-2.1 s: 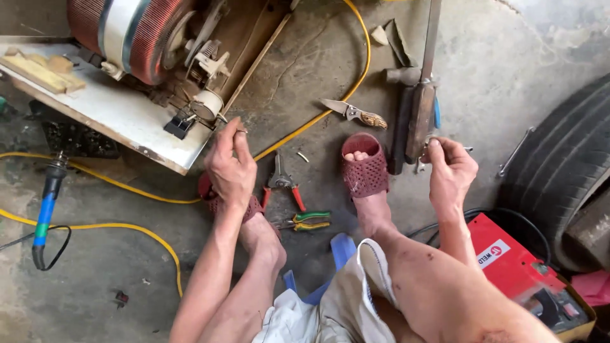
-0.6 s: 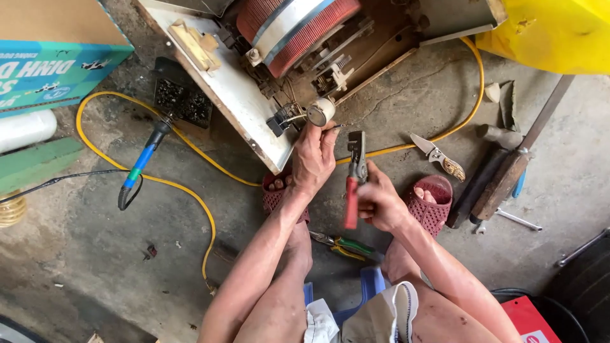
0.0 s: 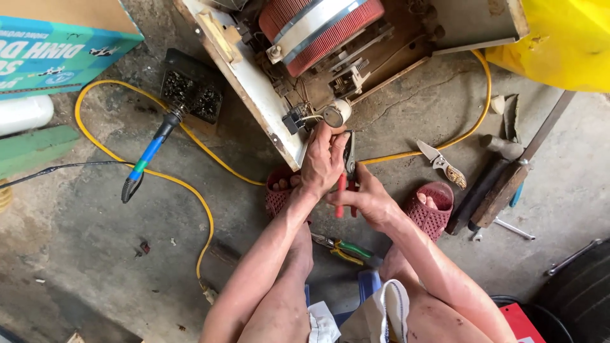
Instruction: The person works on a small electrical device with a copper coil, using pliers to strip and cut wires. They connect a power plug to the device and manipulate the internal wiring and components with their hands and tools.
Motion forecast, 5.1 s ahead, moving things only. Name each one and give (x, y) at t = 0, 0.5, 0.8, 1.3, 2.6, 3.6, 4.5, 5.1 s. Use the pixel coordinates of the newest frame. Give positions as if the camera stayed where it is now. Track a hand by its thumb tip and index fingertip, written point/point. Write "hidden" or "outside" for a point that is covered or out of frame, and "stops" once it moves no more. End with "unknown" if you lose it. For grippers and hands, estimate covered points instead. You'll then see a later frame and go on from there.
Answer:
red-handled wire stripper: (347, 173) (355, 159) (355, 156) (352, 158) (353, 161) (354, 163) (353, 213) (353, 213)
blue-handled cutting pliers: (517, 193) (517, 193) (517, 193) (517, 193) (517, 193) (517, 193) (517, 193) (519, 179)
left hand: (345, 133)/(343, 130) (334, 133)/(339, 124) (331, 135)/(332, 123) (326, 137)/(330, 123) (332, 134)/(336, 123) (337, 135)/(342, 129) (348, 147)/(354, 133) (341, 160)/(343, 153)
right hand: (327, 201)/(340, 185) (350, 174)/(344, 149) (357, 185)/(355, 145) (349, 181)/(347, 144) (343, 166)/(338, 141) (342, 174)/(339, 176) (532, 249)/(537, 244) (513, 184)/(515, 184)

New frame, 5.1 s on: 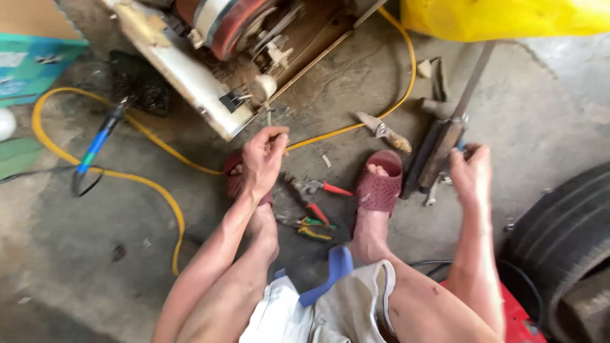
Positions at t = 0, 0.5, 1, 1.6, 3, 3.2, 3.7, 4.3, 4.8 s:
blue-handled cutting pliers: (461, 143) (482, 160) (361, 147) (318, 143) (297, 158) (298, 159) (303, 158) (294, 160) (294, 160)
left hand: (283, 138)/(286, 132) (273, 121)/(285, 115) (281, 114)/(284, 116) (284, 122)/(286, 127) stops
right hand: (457, 148)/(460, 149) (493, 168)/(492, 162) (347, 148)/(361, 129) (318, 150)/(317, 115) (289, 146)/(293, 166) (289, 146)/(293, 168) (292, 144)/(297, 170) (284, 152)/(289, 172) (288, 147)/(288, 167)

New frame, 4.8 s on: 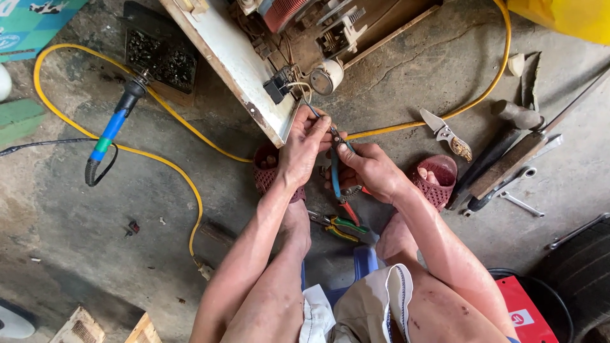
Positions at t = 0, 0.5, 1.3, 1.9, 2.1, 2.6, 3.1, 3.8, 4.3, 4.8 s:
blue-handled cutting pliers: (340, 160) (339, 160) (340, 162) (348, 160) (348, 154) (372, 145) (352, 138) (350, 142) (351, 143) (354, 146)
right hand: (336, 145)/(331, 166) (335, 143)/(330, 168) (334, 146)/(332, 172) (344, 138)/(338, 170) (333, 167)/(347, 154) (368, 163)/(373, 119) (373, 151)/(351, 111) (377, 156)/(349, 109) (367, 147)/(362, 120) (350, 153)/(361, 151)

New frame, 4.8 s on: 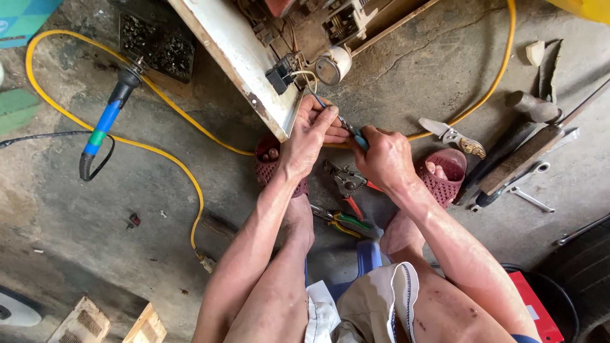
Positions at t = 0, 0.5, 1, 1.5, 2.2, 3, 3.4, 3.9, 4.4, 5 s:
blue-handled cutting pliers: (358, 139) (357, 137) (360, 134) (359, 147) (371, 135) (355, 141) (352, 137) stops
right hand: (354, 146)/(366, 144) (357, 145)/(368, 133) (361, 130)/(377, 130) (342, 153)/(350, 156) (373, 146)/(379, 105) (358, 157)/(361, 109) (371, 144)/(365, 98) (363, 147)/(361, 103) (352, 148)/(361, 111) (347, 151)/(363, 135)

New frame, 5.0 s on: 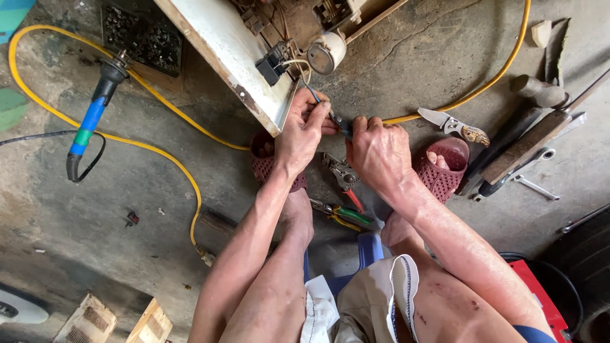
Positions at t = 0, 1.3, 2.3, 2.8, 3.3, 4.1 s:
blue-handled cutting pliers: (346, 130) (359, 128) (363, 127) (416, 103) (415, 101) (425, 97)
thin blue wire: (315, 96) (317, 94) (314, 94) (317, 91) (329, 80) (345, 83)
left hand: (327, 103)/(329, 101) (333, 98)/(331, 97) (332, 101)/(333, 100) (355, 113)/(359, 105) (348, 116)/(347, 102) outside
right hand: (345, 143)/(361, 126) (361, 134)/(367, 93) (353, 125)/(358, 106) (405, 105)/(429, 79) (406, 105)/(428, 81) (415, 104)/(437, 84)

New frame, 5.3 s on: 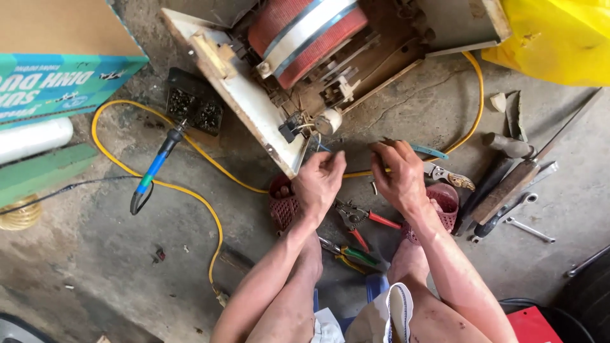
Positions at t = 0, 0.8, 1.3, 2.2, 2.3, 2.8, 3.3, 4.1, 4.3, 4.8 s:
thin blue wire: (323, 148) (304, 148) (307, 149) (313, 151) (316, 151) (318, 151) hidden hidden hidden hidden
thin white wire: (316, 136) hidden hidden hidden hidden hidden (335, 133) (344, 139) (344, 140) (342, 146)
left hand: (344, 157)/(338, 160) (316, 160)/(318, 153) (335, 159)/(317, 134) (319, 159)/(314, 141) (318, 154)/(315, 137) (320, 159)/(318, 140) (329, 157)/(332, 138) (341, 161)/(344, 149) (344, 161)/(347, 152) (329, 162)/(334, 143)
right hand: (372, 155)/(370, 149) (330, 157)/(320, 149) (335, 141)/(336, 144) (338, 152)/(329, 134) (332, 155)/(325, 135) (321, 149)/(327, 133) (343, 138)/(343, 120) (346, 128)/(340, 129) (336, 133)/(330, 131) (340, 133)/(336, 135)

